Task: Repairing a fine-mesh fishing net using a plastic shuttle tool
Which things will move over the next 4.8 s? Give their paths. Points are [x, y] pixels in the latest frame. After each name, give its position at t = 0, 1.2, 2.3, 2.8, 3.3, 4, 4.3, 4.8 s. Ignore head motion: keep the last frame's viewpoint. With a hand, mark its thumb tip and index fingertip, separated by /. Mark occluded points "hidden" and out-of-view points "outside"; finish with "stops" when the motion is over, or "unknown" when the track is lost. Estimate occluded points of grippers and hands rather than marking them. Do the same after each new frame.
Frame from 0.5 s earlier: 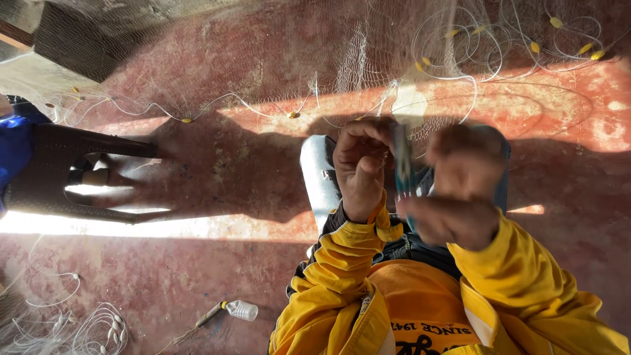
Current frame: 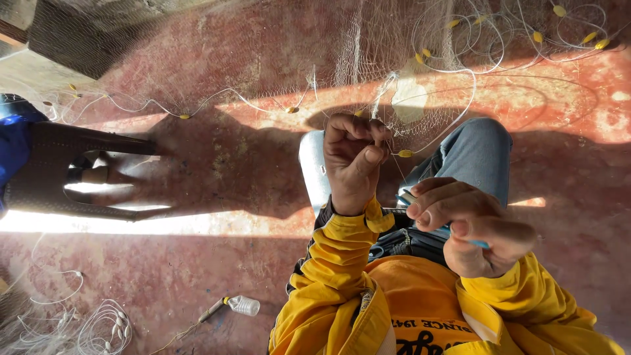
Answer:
blue plastic netting shuttle: [444, 222] [532, 256] [472, 220] [513, 257] [445, 190] [409, 83] [406, 85] [419, 79]
fine-mesh fishing net with yellow floats: [399, 104] [396, 101] [387, 104] [388, 104] [393, 106] [381, 111] [381, 111] [383, 106]
left hand: [375, 151]/[360, 137] [379, 129]/[351, 131] [326, 139]/[312, 130] [336, 148]/[321, 142] [339, 147]/[320, 143] [366, 163]/[343, 162] [363, 163]/[340, 163] [366, 159]/[343, 158]
right hand: [466, 245]/[464, 234] [581, 247]/[577, 252] [502, 208]/[489, 204] [545, 253]/[533, 259] [457, 188]/[438, 178] [400, 90]/[403, 46] [403, 88]/[412, 55] [411, 92]/[402, 64]

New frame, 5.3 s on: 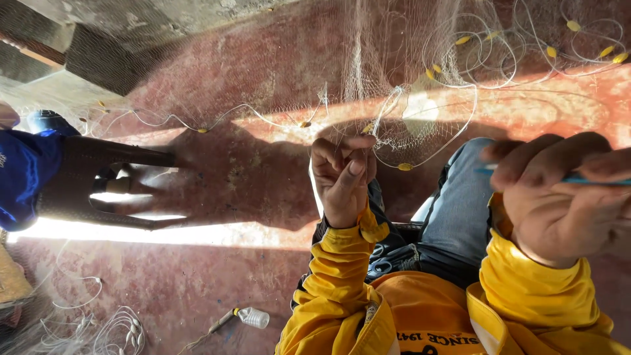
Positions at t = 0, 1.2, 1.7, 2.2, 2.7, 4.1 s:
blue plastic netting shuttle: [562, 177] [396, 163] [468, 233] [409, 237] [445, 256] [380, 135]
fine-mesh fishing net with yellow floats: [402, 116] [384, 119] [380, 129] [375, 133] [378, 131] [374, 148]
left hand: [358, 164]/[338, 170] [367, 166]/[342, 171] [340, 158]/[327, 163] [334, 163]/[322, 166] [356, 157]/[329, 168] [334, 148]/[321, 177]
right hand: [612, 194]/[587, 168] [392, 167]/[389, 148] [492, 258]/[474, 248] [412, 244]/[395, 243] [448, 270]/[431, 269] [378, 126]/[373, 132]

